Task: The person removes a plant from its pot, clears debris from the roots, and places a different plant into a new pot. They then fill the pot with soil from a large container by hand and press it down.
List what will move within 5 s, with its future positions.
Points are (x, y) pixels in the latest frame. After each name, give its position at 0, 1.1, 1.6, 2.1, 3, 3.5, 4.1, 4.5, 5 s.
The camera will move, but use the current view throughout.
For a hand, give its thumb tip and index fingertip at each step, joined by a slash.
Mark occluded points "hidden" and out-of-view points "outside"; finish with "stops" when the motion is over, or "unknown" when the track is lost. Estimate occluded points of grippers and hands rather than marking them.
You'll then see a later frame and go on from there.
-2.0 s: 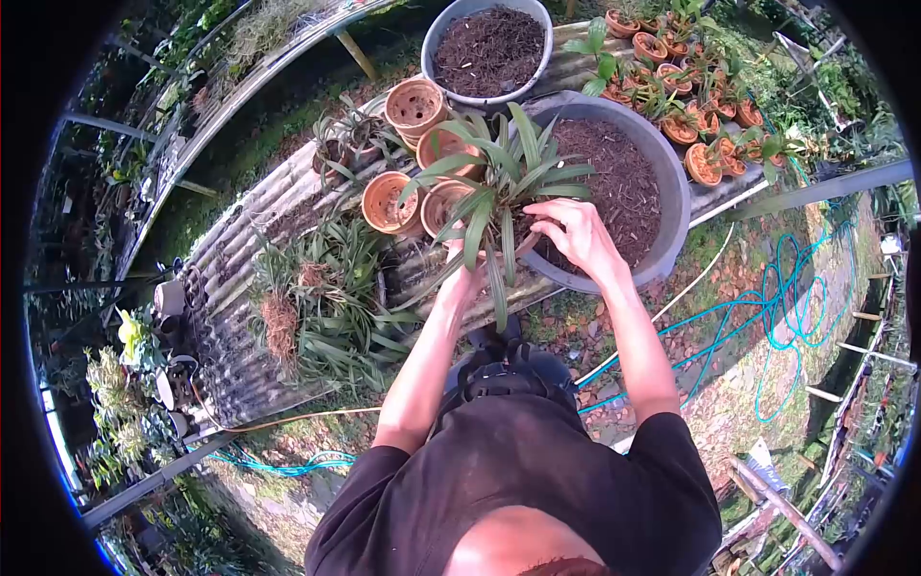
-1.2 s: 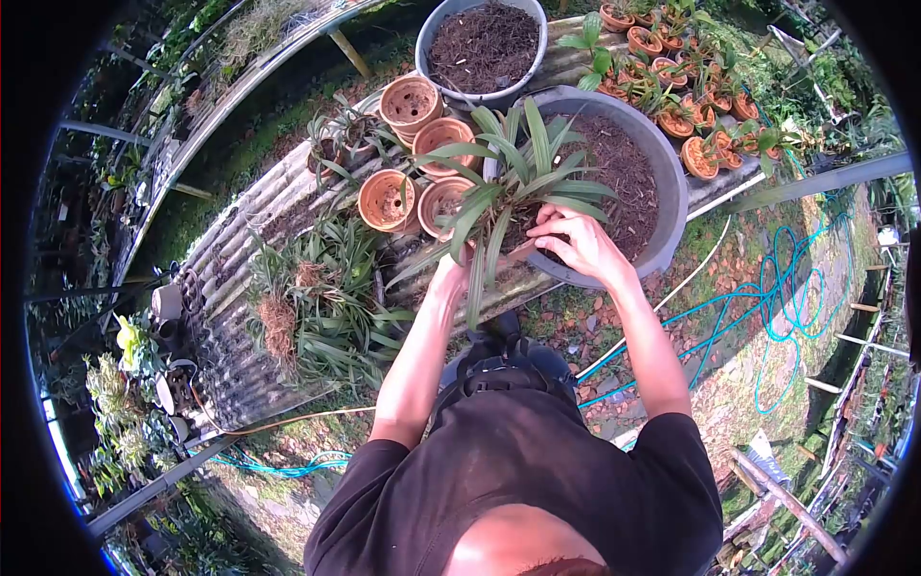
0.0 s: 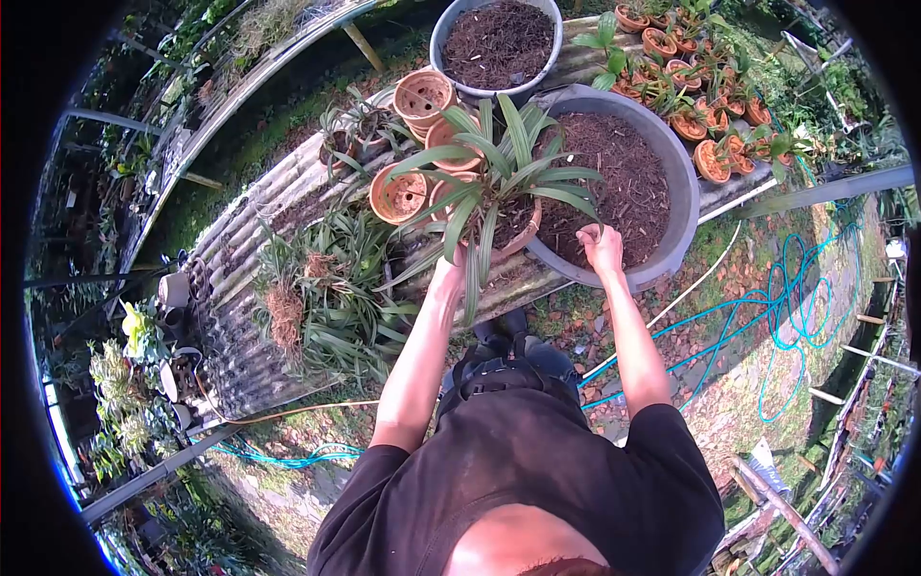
terracotta pot with long-leaved plant: (497, 206) (539, 201) (532, 197) (501, 199) (532, 197) (527, 198) (510, 197) stops
left hand: (449, 222)/(470, 225) (485, 212)/(508, 229) (485, 203)/(515, 220) (454, 211)/(480, 219) (487, 208)/(511, 218) (485, 208)/(509, 219) (468, 208)/(492, 216) (465, 208)/(488, 213) (469, 212)/(490, 223)
right hand: (580, 233)/(583, 233) (570, 216)/(582, 201) (585, 201)/(573, 200) (565, 253)/(569, 243) (610, 224)/(610, 219) (595, 238)/(599, 225) (569, 241)/(573, 232) (550, 239)/(545, 231) (573, 214)/(572, 208)

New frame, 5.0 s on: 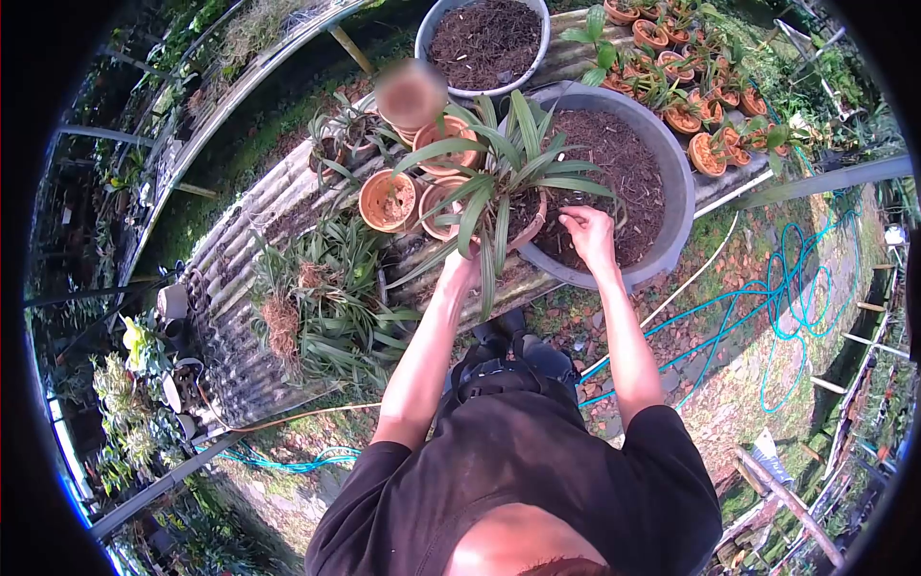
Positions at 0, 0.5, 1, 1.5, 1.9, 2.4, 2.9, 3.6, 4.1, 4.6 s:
terracotta pot with long-leaved plant: (502, 200) (531, 202) (536, 207) (538, 213) (523, 214) (473, 221) (484, 219) (545, 205) (567, 193) (568, 187)
left hand: (458, 219)/(479, 229) (482, 213)/(509, 222) (491, 216)/(512, 231) (483, 229)/(503, 223) (467, 234)/(497, 228) (429, 243)/(457, 243) (433, 240)/(460, 240) (501, 211)/(524, 226) (519, 190)/(542, 208) (520, 194)/(540, 206)
right hand: (563, 217)/(562, 211) (569, 227)/(567, 221) (571, 222)/(578, 206) (565, 222)/(568, 207) (573, 218)/(556, 209) (549, 246)/(544, 235) (553, 240)/(555, 232) (578, 242)/(576, 234) (585, 224)/(591, 216) (597, 210)/(596, 197)

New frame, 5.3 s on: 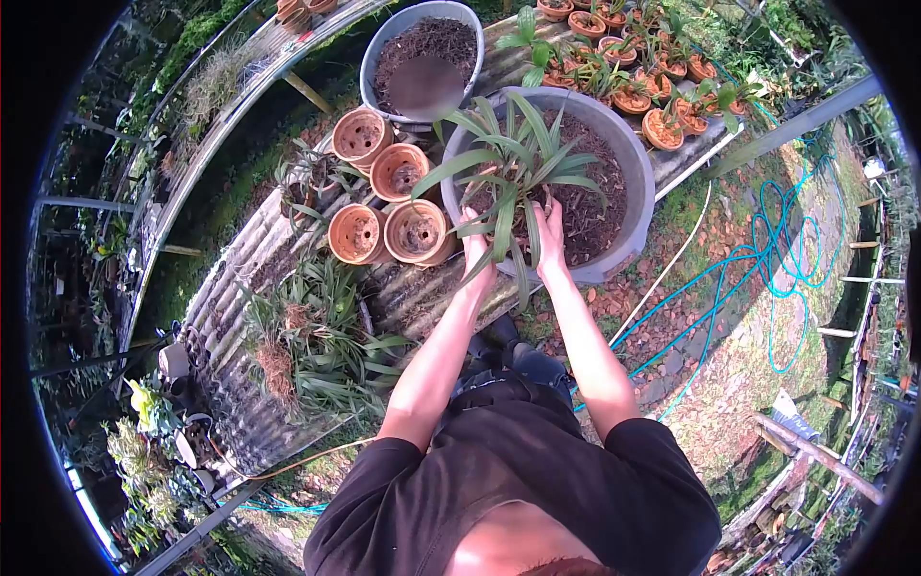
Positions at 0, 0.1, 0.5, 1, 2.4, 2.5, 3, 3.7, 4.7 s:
terracotta pot with long-leaved plant: (509, 194) (508, 197) (507, 201) (481, 218) (440, 241) (442, 241) (441, 244) (450, 234) (481, 218)
left hand: (465, 215)/(479, 207) (466, 217)/(481, 210) (464, 232)/(477, 222) (437, 231)/(465, 228) (395, 258)/(411, 247) (395, 255)/(410, 242) (392, 261)/(415, 251) (402, 250)/(429, 241) (433, 223)/(463, 218)
right hand: (536, 202)/(540, 192) (534, 204)/(540, 192) (535, 212)/(538, 197) (546, 219)/(528, 209) (561, 222)/(560, 209) (551, 232)/(547, 217) (527, 254)/(532, 252) (545, 232)/(547, 224) (511, 238)/(514, 224)

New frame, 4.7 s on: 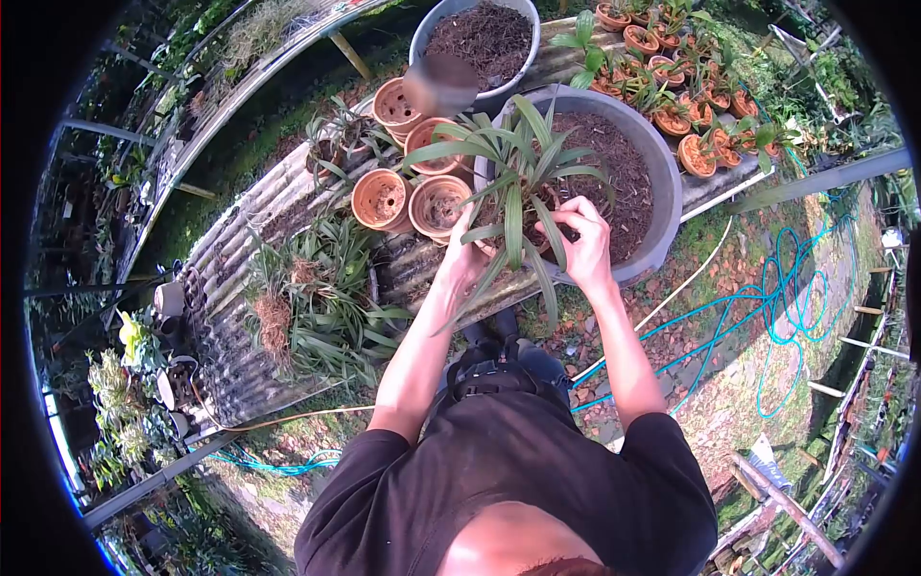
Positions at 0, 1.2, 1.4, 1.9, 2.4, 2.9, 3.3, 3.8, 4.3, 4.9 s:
terracotta pot with long-leaved plant: (517, 203) (499, 224) (468, 220) (444, 231) (466, 219) (479, 198) (504, 198) stops
left hand: (467, 199)/(496, 200) (444, 216)/(468, 210) (424, 224)/(454, 217) (398, 246)/(421, 229) (414, 234)/(431, 217) (430, 213)/(442, 208) (455, 207)/(471, 202) (468, 209)/(479, 203) (466, 206)/(483, 200) (459, 209)/(477, 202)
right hand: (544, 227)/(549, 214) (558, 225)/(536, 211) (553, 213)/(552, 204) (535, 246)/(543, 244) (540, 245)/(543, 243) (555, 239)/(559, 235) (533, 213)/(538, 208) (545, 216)/(550, 207) (546, 224)/(545, 212) (521, 243)/(527, 218)

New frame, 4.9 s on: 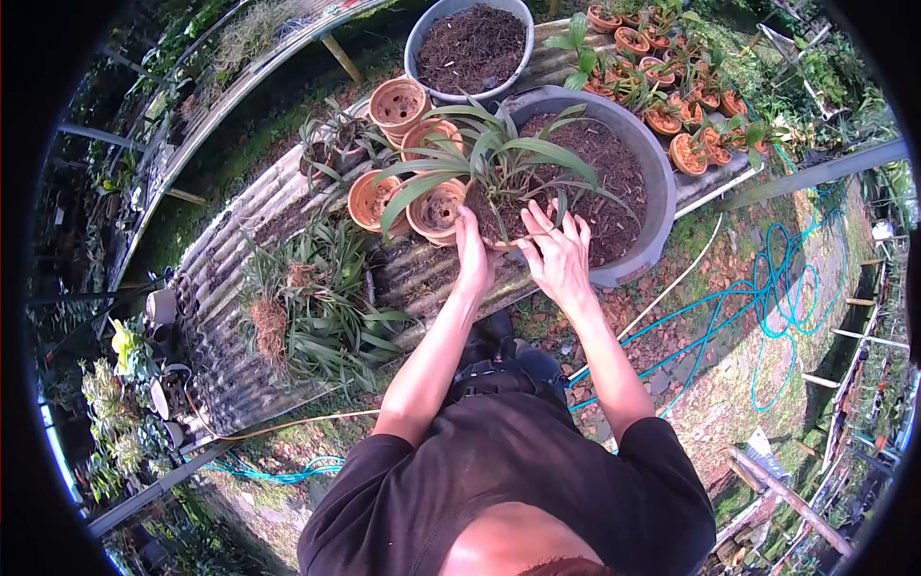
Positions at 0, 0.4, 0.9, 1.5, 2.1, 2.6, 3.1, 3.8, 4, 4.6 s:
terracotta pot with long-leaved plant: (508, 199) (506, 199) (467, 203) (464, 207) (478, 194) (488, 192) (493, 188) (518, 192) stops
left hand: (461, 208)/(477, 201) (458, 212)/(470, 198) (423, 223)/(432, 208) (421, 228)/(430, 214) (438, 209)/(452, 203) (444, 205)/(455, 198) (450, 202)/(462, 200) (477, 199)/(488, 198) stops
right hand: (525, 240)/(530, 215) (533, 241)/(527, 217) (548, 247)/(548, 238) (532, 247)/(543, 240) (567, 237)/(570, 237) (580, 238)/(585, 243) (578, 229)/(582, 227) (552, 225)/(545, 217) (554, 231)/(545, 220) (545, 227)/(558, 211)

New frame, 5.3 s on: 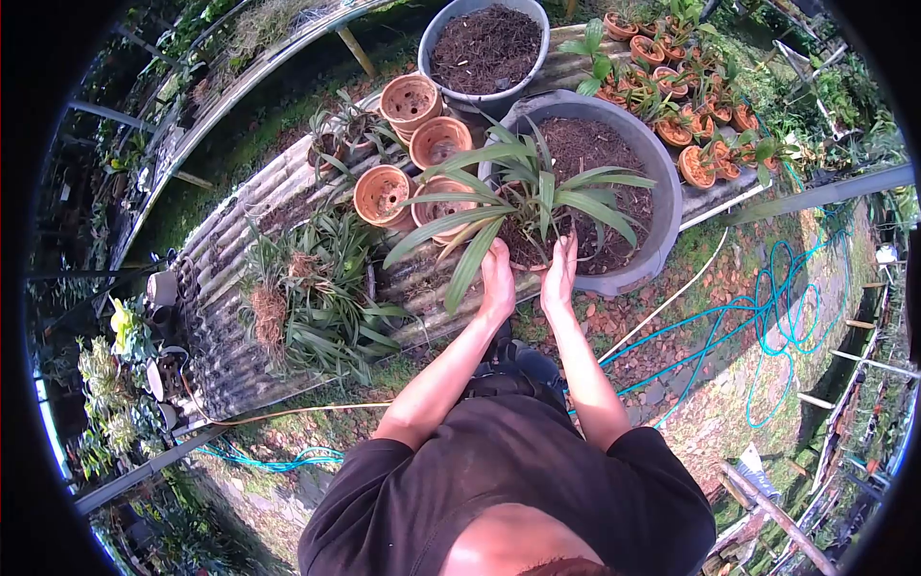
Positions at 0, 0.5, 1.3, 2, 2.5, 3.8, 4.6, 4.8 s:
terracotta pot with long-leaved plant: (530, 222) (520, 236) (435, 242) (433, 246) (461, 223) (514, 186) (565, 192) (567, 190)
left hand: (493, 239)/(493, 226) (464, 226)/(479, 224) (402, 239)/(426, 231) (392, 246)/(415, 237) (414, 232)/(433, 225) (480, 194)/(498, 198) (533, 198)/(549, 201) (535, 196)/(545, 196)
right hand: (562, 240)/(571, 227) (564, 229)/(559, 217) (550, 256)/(553, 251) (579, 225)/(580, 216) (532, 241)/(531, 243) (580, 231)/(578, 224) (567, 225)/(568, 214) (574, 218)/(593, 196)

